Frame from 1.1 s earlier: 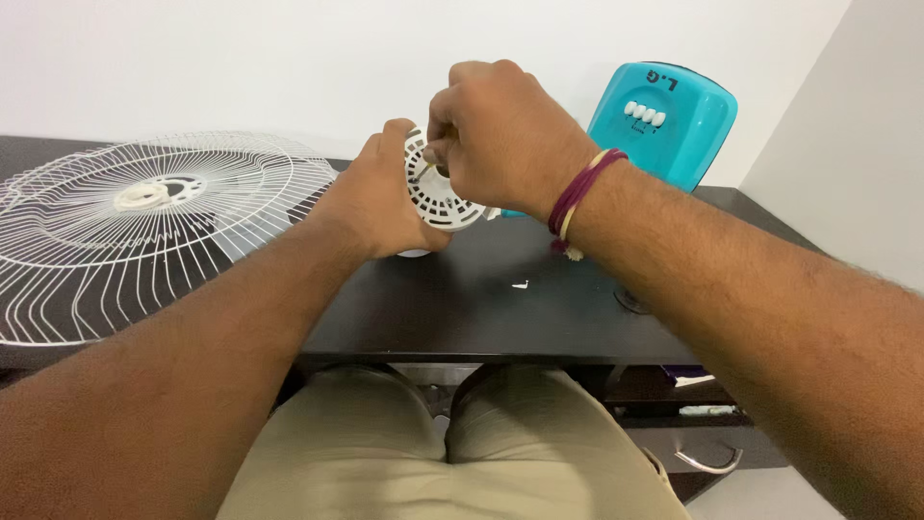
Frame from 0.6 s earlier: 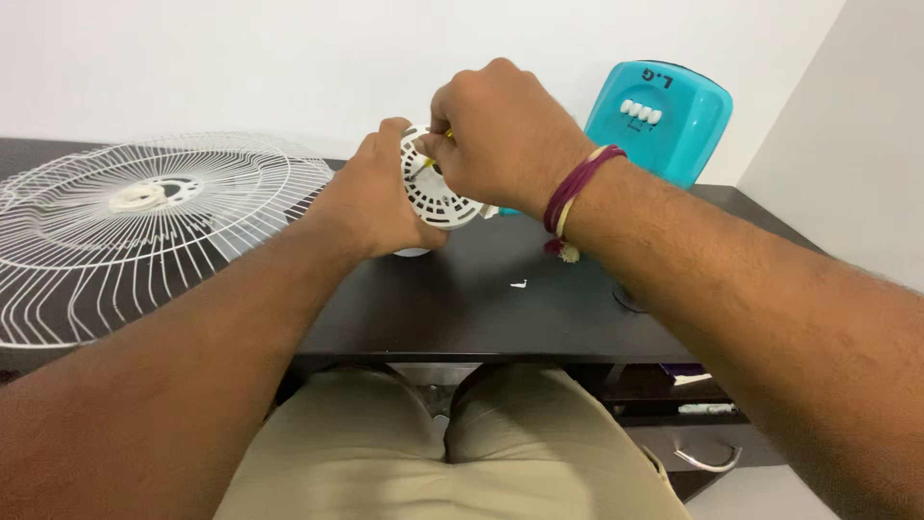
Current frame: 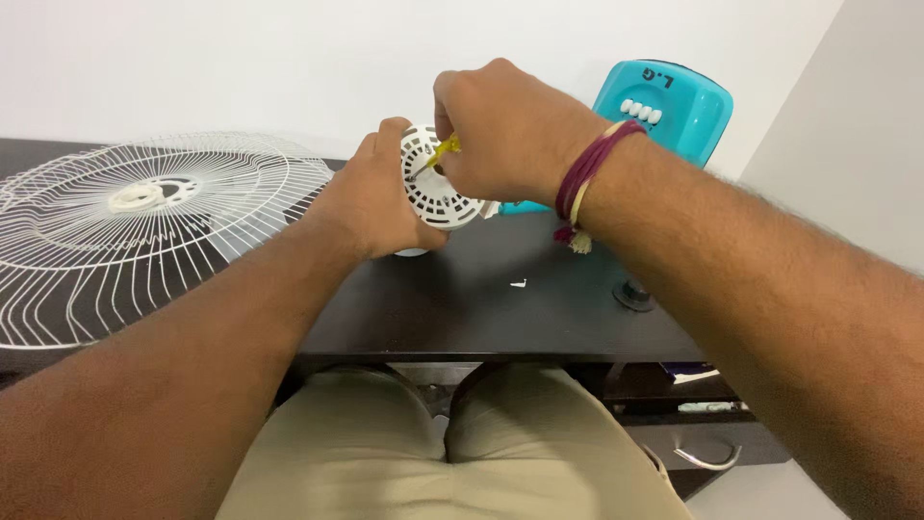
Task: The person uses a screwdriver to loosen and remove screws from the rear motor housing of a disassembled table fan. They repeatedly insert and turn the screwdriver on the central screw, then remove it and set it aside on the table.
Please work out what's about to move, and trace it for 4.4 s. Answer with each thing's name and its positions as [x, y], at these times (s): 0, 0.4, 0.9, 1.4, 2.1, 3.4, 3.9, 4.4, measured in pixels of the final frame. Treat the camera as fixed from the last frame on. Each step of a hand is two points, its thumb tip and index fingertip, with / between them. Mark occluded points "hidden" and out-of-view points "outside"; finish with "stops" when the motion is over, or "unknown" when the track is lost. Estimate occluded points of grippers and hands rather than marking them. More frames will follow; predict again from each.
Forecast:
teal table fan body with white motor housing: [530, 199] [528, 199] [527, 198] [526, 199] [551, 186] stops
yellow-handled screwdriver: [445, 147] [434, 159] [429, 156] [428, 159] [555, 118] hidden hidden hidden
left hand: [439, 246]/[399, 128] [441, 248]/[399, 126] [433, 243]/[400, 131] [435, 245]/[400, 131] [443, 239]/[402, 124] [440, 242]/[399, 131] [452, 273]/[405, 138] [415, 237]/[408, 154]
right hand: [454, 159]/[458, 133] [437, 154]/[457, 143] [433, 143]/[451, 133] [441, 146]/[464, 128] [552, 122]/[548, 96] [602, 285]/[602, 272] [585, 275]/[592, 256] [518, 240]/[547, 190]

